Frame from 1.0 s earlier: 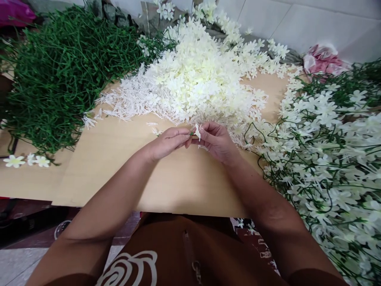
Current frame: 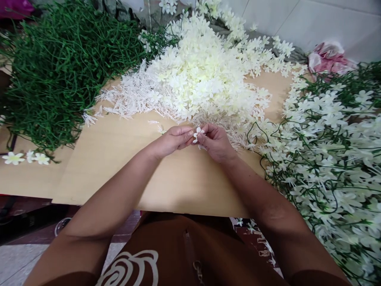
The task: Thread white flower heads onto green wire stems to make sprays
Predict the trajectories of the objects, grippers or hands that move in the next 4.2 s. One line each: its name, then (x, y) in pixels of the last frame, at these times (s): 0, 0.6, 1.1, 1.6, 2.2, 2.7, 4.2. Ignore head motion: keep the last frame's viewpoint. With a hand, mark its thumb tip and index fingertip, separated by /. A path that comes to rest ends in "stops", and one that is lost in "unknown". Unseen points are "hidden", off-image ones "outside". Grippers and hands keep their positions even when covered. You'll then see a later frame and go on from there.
left hand: (201, 132)/(187, 144) (204, 135)/(194, 142) (203, 132)/(185, 144) (203, 136)/(193, 147) (200, 131)/(190, 144) (193, 135)/(192, 142) (187, 123)/(192, 127)
right hand: (196, 136)/(201, 136) (195, 137)/(200, 137) (196, 137)/(200, 138) (195, 140)/(200, 141) (193, 136)/(199, 137) (198, 132)/(202, 134) (333, 86)/(335, 93)

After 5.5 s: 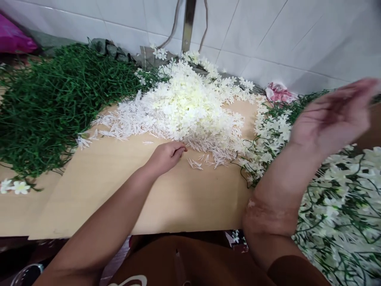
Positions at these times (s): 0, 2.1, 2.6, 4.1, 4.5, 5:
branched green wire stem: hidden (111, 114) (149, 119) (161, 150) (165, 171) (170, 166)
left hand: (182, 149)/(186, 152) (178, 146)/(181, 149) (150, 130)/(154, 123) (156, 122)/(156, 131) (183, 153)/(179, 161) (184, 146)/(182, 148)

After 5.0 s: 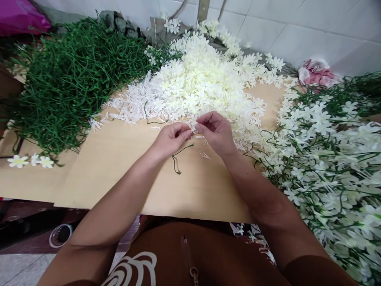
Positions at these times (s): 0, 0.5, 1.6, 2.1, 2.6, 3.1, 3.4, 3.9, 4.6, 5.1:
white flower head: hidden hidden (193, 122) (192, 124) (192, 126) (192, 126) (192, 127) (193, 128) (200, 133) (197, 134)
left hand: (193, 132)/(191, 135) (180, 125)/(182, 126) (195, 125)/(188, 125) (196, 125)/(189, 126) (196, 126)/(188, 125) (197, 127)/(189, 127) (197, 129)/(191, 125) (196, 128)/(191, 126) (189, 141)/(188, 139) (178, 123)/(178, 123)
right hand: (193, 125)/(199, 123) (192, 133)/(197, 133) (195, 124)/(197, 126) (193, 125)/(195, 127) (194, 127)/(193, 130) (193, 127)/(193, 130) (194, 128)/(193, 133) (193, 130)/(193, 132) (193, 133)/(201, 132) (197, 134)/(201, 134)

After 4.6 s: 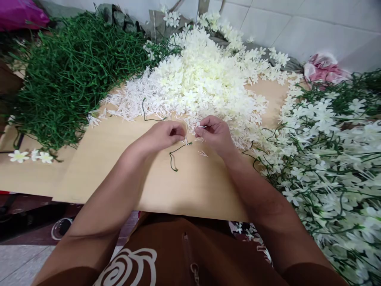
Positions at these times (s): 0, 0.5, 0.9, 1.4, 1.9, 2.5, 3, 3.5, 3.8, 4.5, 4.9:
branched green wire stem: (175, 151) (175, 151) (178, 155) (170, 149) (168, 149) (168, 148) (167, 148) (170, 145) (169, 145) (169, 146) (169, 148)
left hand: (187, 138)/(185, 136) (176, 120)/(176, 120) (189, 137)/(188, 140) (195, 133)/(192, 132) (197, 129)/(191, 130) (195, 132)/(188, 132) (197, 134)/(188, 134) (198, 129)/(188, 131) (196, 130)/(189, 132) (196, 131)/(190, 132) (194, 134)/(189, 134)
right hand: (190, 130)/(198, 129) (193, 131)/(199, 131) (197, 130)/(203, 132) (199, 129)/(203, 130) (196, 130)/(202, 130) (190, 135)/(198, 137) (188, 136)/(198, 137) (194, 133)/(197, 131) (194, 132)/(198, 131) (195, 133)/(200, 134) (192, 136)/(199, 136)

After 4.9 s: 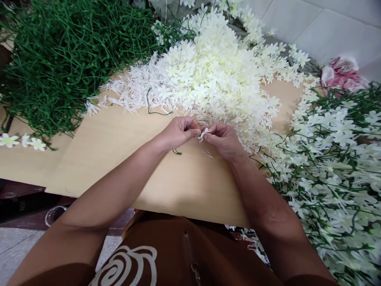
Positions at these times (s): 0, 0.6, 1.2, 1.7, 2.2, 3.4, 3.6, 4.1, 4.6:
branched green wire stem: (176, 149) (179, 150) (178, 151) (161, 144) hidden (160, 130) (160, 128) (161, 128) (157, 130)
white flower head: (203, 134) (206, 130) (201, 135) (188, 129) hidden hidden hidden hidden hidden
left hand: (201, 133)/(196, 133) (204, 130)/(198, 137) (201, 132)/(195, 139) (186, 131)/(182, 138) (193, 112)/(195, 113) (204, 121)/(203, 123) (199, 120)/(201, 121) (199, 115)/(202, 116) (201, 111)/(203, 111)
right hand: (201, 136)/(207, 136) (201, 132)/(210, 131) (196, 136)/(204, 135) (209, 153)/(209, 152) (211, 131)/(214, 129) (215, 123)/(213, 127) (217, 123)/(215, 127) stops

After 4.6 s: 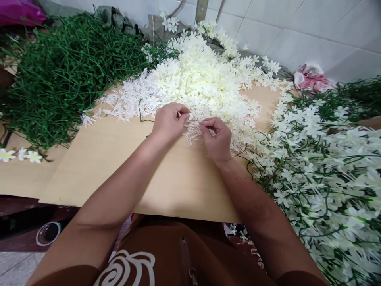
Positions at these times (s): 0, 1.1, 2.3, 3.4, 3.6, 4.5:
branched green wire stem: (149, 136) (150, 137) (160, 135) (173, 141) (175, 141) (177, 140)
white flower head: (189, 118) (197, 123) (182, 139) stops
left hand: (188, 116)/(190, 116) (198, 125)/(196, 123) (157, 135)/(160, 137) (183, 141)/(176, 144) (182, 142)/(176, 145) (185, 140)/(178, 148)
right hand: (201, 125)/(200, 127) (200, 125)/(198, 129) (181, 142)/(187, 140) (178, 142)/(185, 141) (179, 143)/(184, 144) (179, 141)/(186, 141)

